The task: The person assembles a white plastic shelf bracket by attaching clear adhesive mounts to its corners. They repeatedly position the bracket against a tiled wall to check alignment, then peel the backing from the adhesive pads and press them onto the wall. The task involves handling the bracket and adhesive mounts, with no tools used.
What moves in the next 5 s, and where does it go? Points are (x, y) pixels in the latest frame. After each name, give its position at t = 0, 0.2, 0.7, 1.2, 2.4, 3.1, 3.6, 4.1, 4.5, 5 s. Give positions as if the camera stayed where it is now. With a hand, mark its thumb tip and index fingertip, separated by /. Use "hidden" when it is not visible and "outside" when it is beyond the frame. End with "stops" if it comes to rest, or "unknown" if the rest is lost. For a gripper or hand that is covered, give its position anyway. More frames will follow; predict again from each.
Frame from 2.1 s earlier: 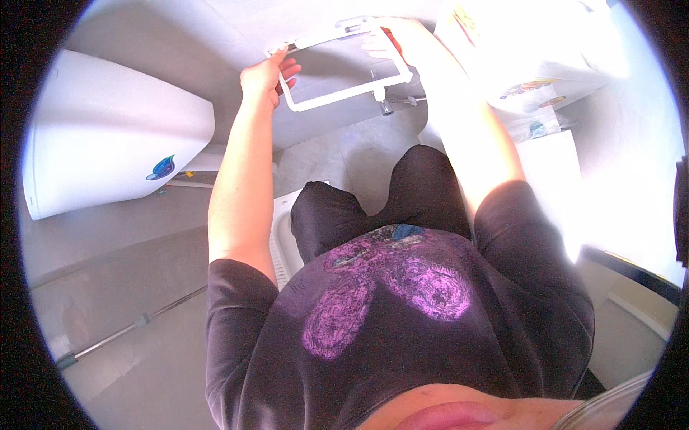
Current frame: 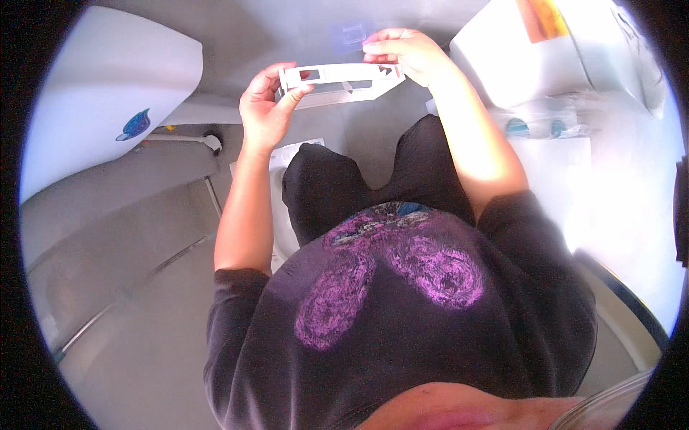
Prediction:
white plastic folding bracket: (340, 83) (318, 123) (341, 181) (336, 193) (336, 184) (331, 133) (306, 122) (321, 119) (332, 136) (332, 143)
clear square adhesive mount: hidden hidden hidden hidden hidden (302, 81) (278, 101) (288, 113) (298, 125) (302, 126)
clear square adhesive mount: (351, 39) (385, 60) (365, 80) (353, 93) hidden (345, 111) (327, 153) (340, 169) (354, 171) (359, 173)
left hand: (306, 89)/(291, 69) (297, 149)/(283, 139) (324, 214)/(323, 216) (316, 220)/(319, 224) (326, 219)/(306, 207) (261, 90)/(285, 109) (258, 131)/(275, 116) (275, 154)/(278, 128) (292, 144)/(287, 136) (315, 165)/(294, 138)
right hand: (374, 41)/(369, 44) (393, 56)/(386, 51) (354, 93)/(355, 85) (355, 101)/(359, 88) (337, 108)/(339, 106) (317, 80)/(316, 74) (310, 121)/(291, 113) (314, 141)/(298, 128) (331, 154)/(313, 119) (339, 152)/(318, 124)

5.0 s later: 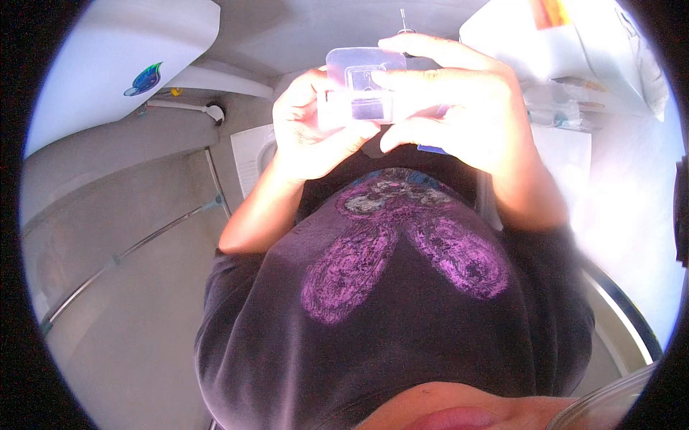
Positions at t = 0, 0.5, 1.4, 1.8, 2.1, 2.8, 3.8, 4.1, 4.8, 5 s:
white plastic folding bracket: (401, 107) (409, 121) (416, 129) (387, 112) (375, 109) (377, 119) (373, 127) (371, 127) (373, 48) (364, 5)
clear square adhesive mount: (366, 81) (379, 80) (374, 126) (328, 79) (311, 85) (314, 96) (303, 101) (297, 96) (315, 18) outside
clear square adhesive mount: (432, 147) hidden hidden (454, 55) (464, 67) (423, 87) (418, 105) (414, 111) (396, 2) outside
left hand: (371, 131)/(351, 94) (379, 147)/(359, 103) (374, 142)/(358, 93) (331, 99)/(314, 77) (314, 105)/(292, 88) (318, 123)/(292, 107) (303, 127)/(275, 111) (300, 115)/(272, 101) (313, 21)/(302, 22) outside
right hand: (405, 119)/(392, 81) (407, 62)/(401, 44) (396, 92)/(385, 78) (423, 17)/(419, 33) (462, 45)/(451, 49) (424, 71)/(420, 62) (418, 92)/(415, 79) (418, 95)/(415, 84) (394, 5)/(399, 2) outside

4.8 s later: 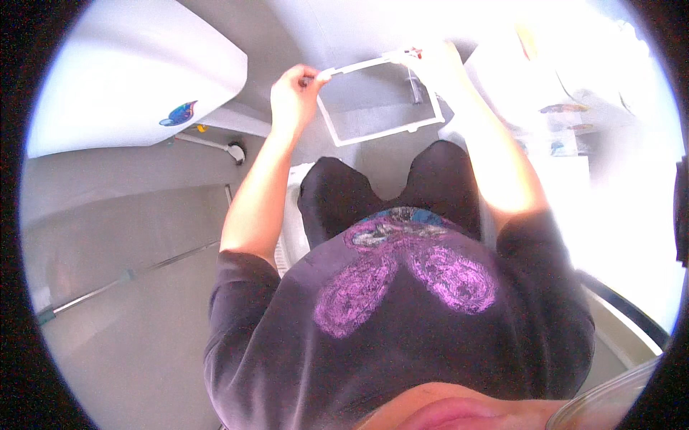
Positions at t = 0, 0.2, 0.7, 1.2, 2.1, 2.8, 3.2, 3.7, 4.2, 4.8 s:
white plastic folding bracket: (379, 100) (370, 60) (388, 52) (386, 52) (386, 53) (387, 52) (385, 54) stops
clear square adhesive mount: (328, 73) (328, 29) (338, 27) stops
clear square adhesive mount: (396, 56) (391, 25) (404, 18) (402, 18) (400, 17) (395, 17) (397, 18) (398, 19) (404, 16) (399, 18)
left hand: (326, 76)/(317, 76) (326, 33)/(310, 30) (340, 31)/(313, 34) (338, 33)/(310, 32) (341, 28)/(311, 30) (340, 27)/(311, 32) (340, 28)/(313, 33) (338, 31)/(308, 35) (311, 65)/(299, 54) (296, 44)/(341, 44)
right hand: (394, 59)/(399, 55) (391, 25)/(398, 19) (400, 16)/(423, 8) (403, 21)/(431, 16) (411, 17)/(427, 14) (407, 6)/(409, 9) (416, 7)/(417, 9) (415, 9)/(417, 10) (423, 10)/(425, 11) (414, 15)/(423, 14)

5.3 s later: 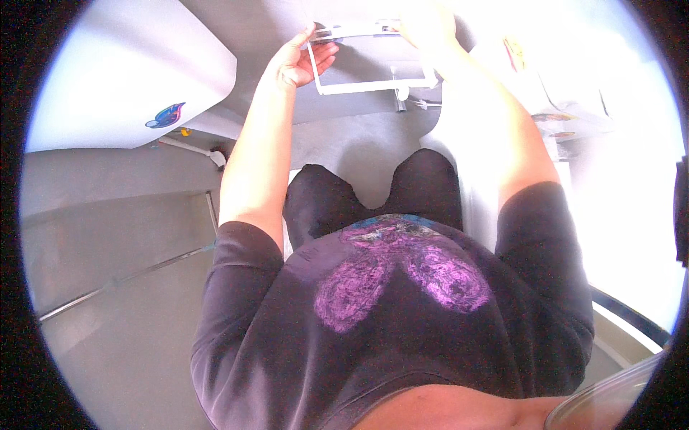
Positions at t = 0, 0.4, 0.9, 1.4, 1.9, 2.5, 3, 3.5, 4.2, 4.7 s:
white plastic folding bracket: (369, 59) (368, 63) (369, 60) (372, 59) (369, 61) (344, 60) (338, 54) (338, 54) (334, 40) (334, 39)
left hand: (309, 25)/(322, 39) (314, 31)/(322, 39) (314, 30)/(323, 39) (306, 26)/(320, 38) (298, 34)/(322, 42) (279, 40)/(326, 44) (315, 71)/(332, 45) (324, 67)/(334, 45) (313, 39)/(322, 54) (310, 40)/(318, 49)
right hand: (402, 25)/(413, 23) (396, 30)/(416, 24) (401, 23)/(401, 28) (407, 26)/(400, 30) (403, 27)/(401, 31) (407, 26)/(406, 28) (413, 26)/(409, 32) stops

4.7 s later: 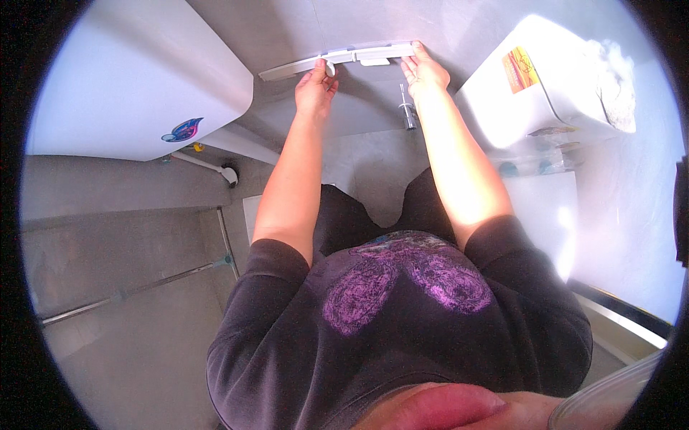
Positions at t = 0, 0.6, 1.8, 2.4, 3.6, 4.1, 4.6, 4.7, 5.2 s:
white plastic folding bracket: (341, 58) (342, 57) (339, 57) (342, 57) (343, 57) (346, 55) (343, 48) (341, 39) (347, 38)
clear square adhesive mount: (336, 53) (337, 51) (337, 50) (342, 50) (341, 51) (345, 48) (343, 42) (341, 33) (344, 31)
clear square adhesive mount: (402, 45) (403, 45) (402, 46) (405, 49) (406, 48) (413, 43) (414, 40) (414, 32) (421, 27)
left hand: (318, 59)/(326, 67) (320, 59)/(329, 65) (320, 60)/(329, 60) (330, 54)/(332, 57) (334, 56)/(335, 60) (336, 54)/(336, 58) (337, 50)/(335, 54) (334, 40)/(331, 45) (339, 37)/(339, 44)
right hand: (413, 45)/(415, 54) (413, 44)/(412, 48) (413, 48)/(412, 52) (414, 50)/(411, 52) (416, 48)/(412, 52) (422, 43)/(419, 48) (425, 41)/(422, 46) (426, 33)/(422, 40) (436, 30)/(430, 35)

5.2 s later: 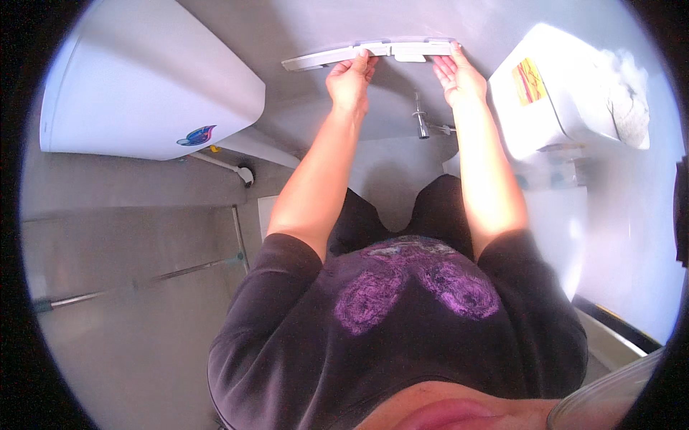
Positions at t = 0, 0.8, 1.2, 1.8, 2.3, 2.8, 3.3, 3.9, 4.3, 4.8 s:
white plastic folding bracket: (371, 51) (369, 48) (368, 48) (368, 48) (372, 57) (378, 90) (477, 209) (518, 230) (518, 230) hidden
clear square adhesive mount: (369, 44) (366, 42) (366, 42) (366, 42) (369, 56) (376, 85) (491, 213) (534, 237) hidden hidden
clear square adhesive mount: (440, 42) (438, 39) (437, 39) (437, 39) (438, 56) (445, 84) (526, 235) hidden hidden hidden
crumpled white cloth: (627, 97) (627, 97) (627, 97) (627, 97) (627, 97) (627, 97) (615, 85) (599, 70) (588, 61) (354, 55)
left hand: (364, 49)/(363, 56) (362, 48)/(361, 56) (359, 48)/(358, 54) (359, 50)/(356, 53) (353, 49)/(352, 56) (357, 74)/(347, 66) (477, 210)/(490, 195) (477, 190)/(484, 183) (390, 71)/(400, 62) (214, 35)/(181, 10)
right hand: (454, 45)/(448, 49) (452, 42)/(446, 46) (449, 43)/(445, 48) (450, 43)/(446, 48) (454, 54)/(448, 53) (487, 85)/(456, 73) (533, 228)/(531, 222) (577, 246)/(583, 251) (578, 66)/(599, 63) (333, 68)/(344, 54)

